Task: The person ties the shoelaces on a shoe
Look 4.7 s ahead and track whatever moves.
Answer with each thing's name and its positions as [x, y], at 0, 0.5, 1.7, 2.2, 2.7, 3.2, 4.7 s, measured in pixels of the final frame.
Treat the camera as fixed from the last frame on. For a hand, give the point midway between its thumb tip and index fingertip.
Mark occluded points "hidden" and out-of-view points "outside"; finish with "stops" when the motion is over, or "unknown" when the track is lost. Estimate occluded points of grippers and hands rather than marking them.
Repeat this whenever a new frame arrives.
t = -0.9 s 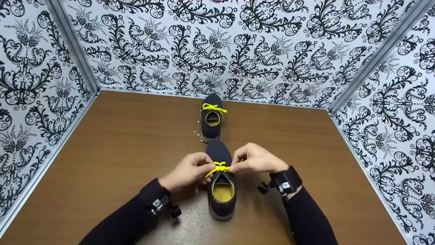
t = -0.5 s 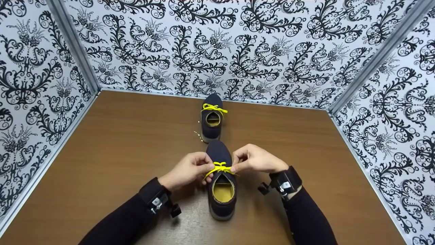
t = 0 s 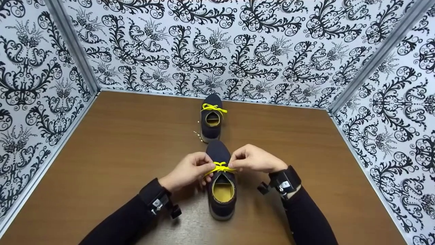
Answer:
right hand: [231, 170] [235, 170] [236, 178] [238, 180] [234, 175] [236, 177] [236, 184]

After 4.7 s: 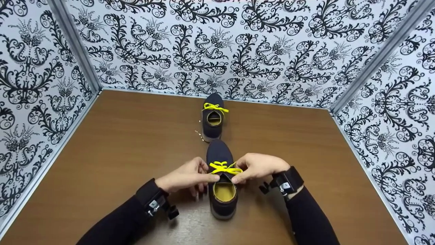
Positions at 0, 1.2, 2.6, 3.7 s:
dark sneaker with yellow laces: [222, 179] [226, 172] [240, 117] [237, 117]
left hand: [214, 176] [223, 173] [241, 123] [234, 126]
right hand: [237, 183] [241, 183] [251, 125] [246, 122]

